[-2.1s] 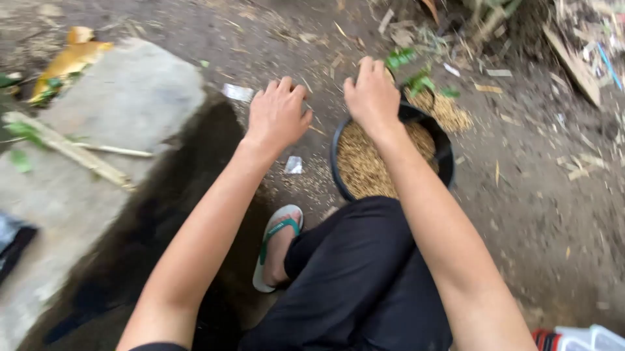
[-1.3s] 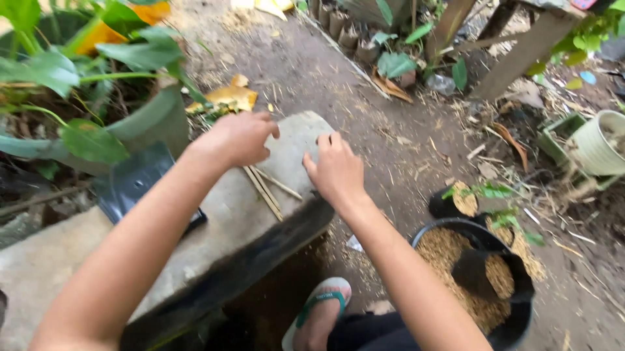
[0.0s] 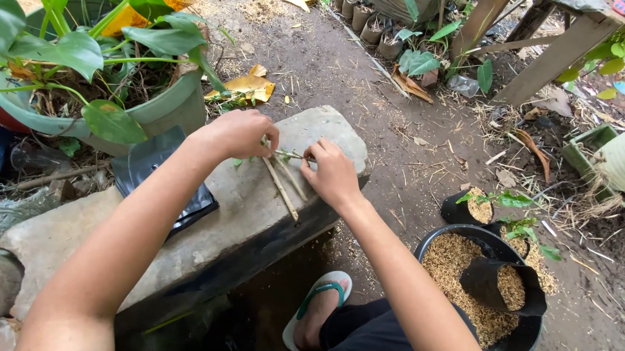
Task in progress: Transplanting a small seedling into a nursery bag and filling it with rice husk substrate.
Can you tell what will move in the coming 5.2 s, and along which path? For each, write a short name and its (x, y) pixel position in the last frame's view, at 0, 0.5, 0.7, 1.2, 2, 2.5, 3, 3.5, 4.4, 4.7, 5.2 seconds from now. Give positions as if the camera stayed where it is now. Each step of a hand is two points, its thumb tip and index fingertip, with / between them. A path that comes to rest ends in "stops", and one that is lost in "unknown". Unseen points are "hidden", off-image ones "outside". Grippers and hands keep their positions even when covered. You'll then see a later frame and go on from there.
seedling cutting with small green leaves: (288, 155) (297, 143) (319, 135) (470, 170) (551, 228) (579, 247) (577, 269) (569, 277) (558, 271) (554, 268) (545, 268)
black plastic nursery bag: (502, 287) (502, 287) (502, 287) (502, 287) (502, 287) outside outside (620, 277) (622, 278) (610, 283) (606, 281)
left hand: (268, 156)/(271, 151) (256, 156)/(262, 154) (253, 152)/(260, 152) (326, 141)/(333, 132) (509, 247)/(511, 236) (523, 254)/(534, 243) (510, 251)/(525, 253) (500, 242)/(515, 241) (522, 239)/(532, 231) (503, 290)/(518, 247) (496, 290)/(511, 248)
right hand: (306, 162)/(306, 160) (317, 156)/(319, 154) (335, 151)/(335, 151) (486, 194)/(483, 182) (541, 242)/(548, 235) (564, 255)/(571, 248) (558, 267)/(557, 264) (559, 271)/(549, 268) (542, 271)/(534, 270) (540, 269)/(535, 269) (534, 269)/(527, 269)

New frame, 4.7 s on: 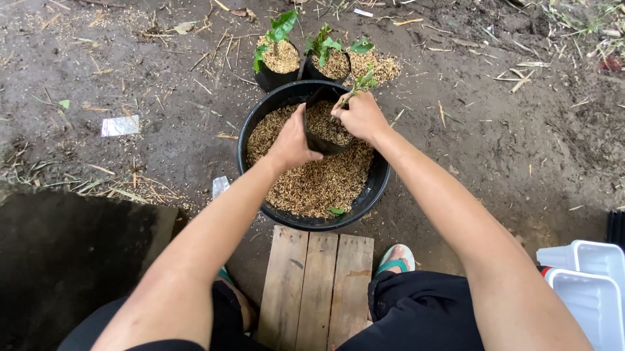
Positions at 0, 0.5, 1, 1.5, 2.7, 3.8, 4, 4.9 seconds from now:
seedling cutting with small green leaves: (348, 96) (340, 102) (340, 99) (332, 104) (362, 98) (338, 112) (340, 107) (340, 100)
left hand: (323, 160)/(305, 105) (324, 160)/(305, 108) (327, 158)/(299, 117) (325, 158)/(296, 120) (309, 149)/(304, 134) (304, 134)/(314, 108) (297, 125)/(308, 109) (296, 120)/(324, 97)
right hand: (333, 112)/(332, 114) (328, 117)/(327, 120) (330, 114)/(331, 118) (321, 126)/(332, 105) (347, 111)/(351, 115) (328, 129)/(331, 124) (327, 124)/(328, 123) (332, 118)/(330, 119)

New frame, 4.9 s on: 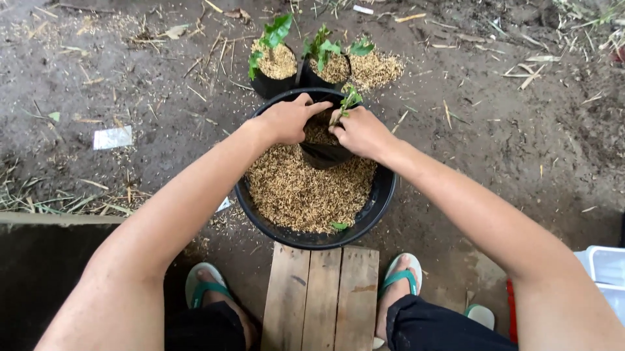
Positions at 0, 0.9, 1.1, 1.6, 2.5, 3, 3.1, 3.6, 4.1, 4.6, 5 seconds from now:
seedling cutting with small green leaves: (342, 109) (340, 123) (347, 110) (335, 114) (344, 121) (345, 116) (351, 116) (347, 117) (353, 113) (330, 120) (331, 114)
left hand: (294, 132)/(324, 105) (303, 135)/(321, 107) (304, 136)/(321, 107) (301, 136)/(321, 106) (325, 169)/(315, 116) (322, 160)/(318, 114) (320, 144)/(316, 124) (315, 139)/(313, 122) (315, 139)/(311, 127) (313, 123)/(316, 113) (286, 137)/(289, 138)
right hand: (334, 128)/(331, 129) (335, 142)/(332, 142) (335, 128)/(335, 135) (333, 143)/(334, 145) (340, 153)/(349, 146) (333, 140)/(339, 139) (331, 133)/(335, 132) (337, 135)/(336, 137) (339, 138)/(344, 140) (323, 151)/(326, 143) (353, 140)/(370, 119)

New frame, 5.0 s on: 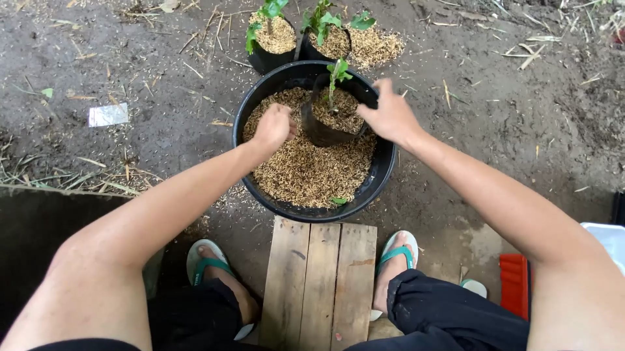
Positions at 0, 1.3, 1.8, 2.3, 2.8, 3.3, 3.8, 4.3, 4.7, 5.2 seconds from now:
seedling cutting with small green leaves: (333, 86) (298, 35) (290, 73) (316, 70) (315, 79) (312, 86) (313, 72) (289, 82) (310, 65) (303, 80)
black plastic nursery bag: (333, 113) (322, 74) (312, 96) (306, 104) (305, 107) (305, 104) (305, 105) (300, 107) (300, 103) (305, 106)
left hand: (287, 111)/(289, 113) (273, 75)/(314, 71) (282, 97)/(307, 94) (282, 101)/(302, 98) (279, 105)/(305, 102) (278, 109)/(302, 102) stops
right hand: (355, 112)/(372, 91) (373, 75)/(359, 56) (336, 80)/(336, 45) (306, 93)/(319, 101) (306, 105)/(317, 108) (308, 97)/(305, 95) (310, 95)/(315, 106) (294, 106)/(296, 110) (308, 89)/(309, 95) (302, 104)/(302, 111)

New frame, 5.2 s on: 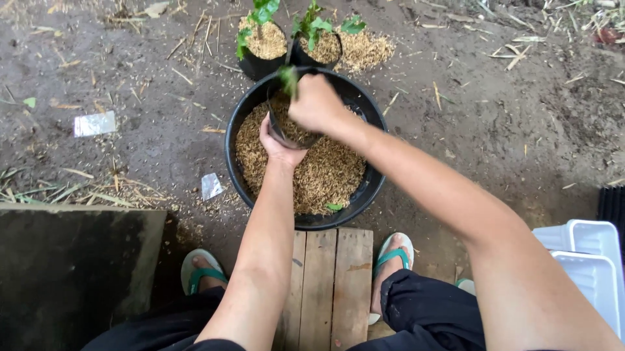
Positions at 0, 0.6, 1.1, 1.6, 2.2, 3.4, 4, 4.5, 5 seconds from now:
seedling cutting with small green leaves: (292, 88) (312, 79) (300, 82) (301, 83) (303, 99) (297, 102) (298, 106) (325, 94) (317, 101)
black plastic nursery bag: (295, 112) (291, 111) (292, 114) (291, 113) (290, 111) (294, 111) (295, 114) (313, 109) (314, 118)
left hand: (266, 116)/(290, 106) (260, 116)/(289, 108) (258, 116)/(288, 110) (263, 119)/(286, 108) (263, 116)/(287, 103) (266, 115)/(294, 106) (264, 117)/(295, 105) (280, 107)/(290, 112) (276, 109)/(284, 100)
right hand: (292, 111)/(291, 118) (297, 101)/(294, 112) (300, 108)/(295, 119) (296, 100)/(303, 107) (296, 115)/(304, 118) (294, 111)/(303, 119) (318, 89)/(321, 76) (343, 96)/(338, 100) (337, 109)/(335, 113)

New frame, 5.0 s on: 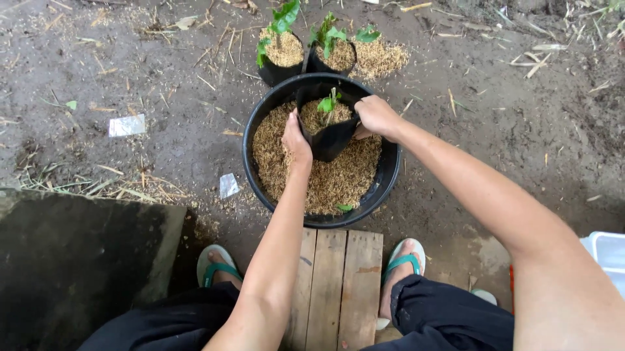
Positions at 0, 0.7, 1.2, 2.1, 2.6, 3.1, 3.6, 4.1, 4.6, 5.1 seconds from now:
seedling cutting with small green leaves: (330, 105) (331, 108) (327, 112) (335, 105) (332, 110) (332, 111) (338, 109) (342, 106) (333, 112) (337, 117)
left hand: (291, 113)/(300, 104) (307, 79)/(297, 110) (299, 103)/(300, 84) (308, 112)/(315, 76) (302, 101)/(312, 99) (320, 139)/(317, 103) (309, 123)/(314, 105) (321, 125)/(319, 100) (306, 112)/(319, 100) (311, 120)/(321, 89)
right hand: (349, 112)/(347, 116) (352, 102)/(350, 103) (356, 103)/(346, 108) (346, 122)/(347, 95) (327, 142)/(342, 99) (331, 132)/(341, 108) (344, 115)/(350, 108) (343, 109)/(352, 108) (342, 102)/(341, 109) (344, 114)/(347, 104)

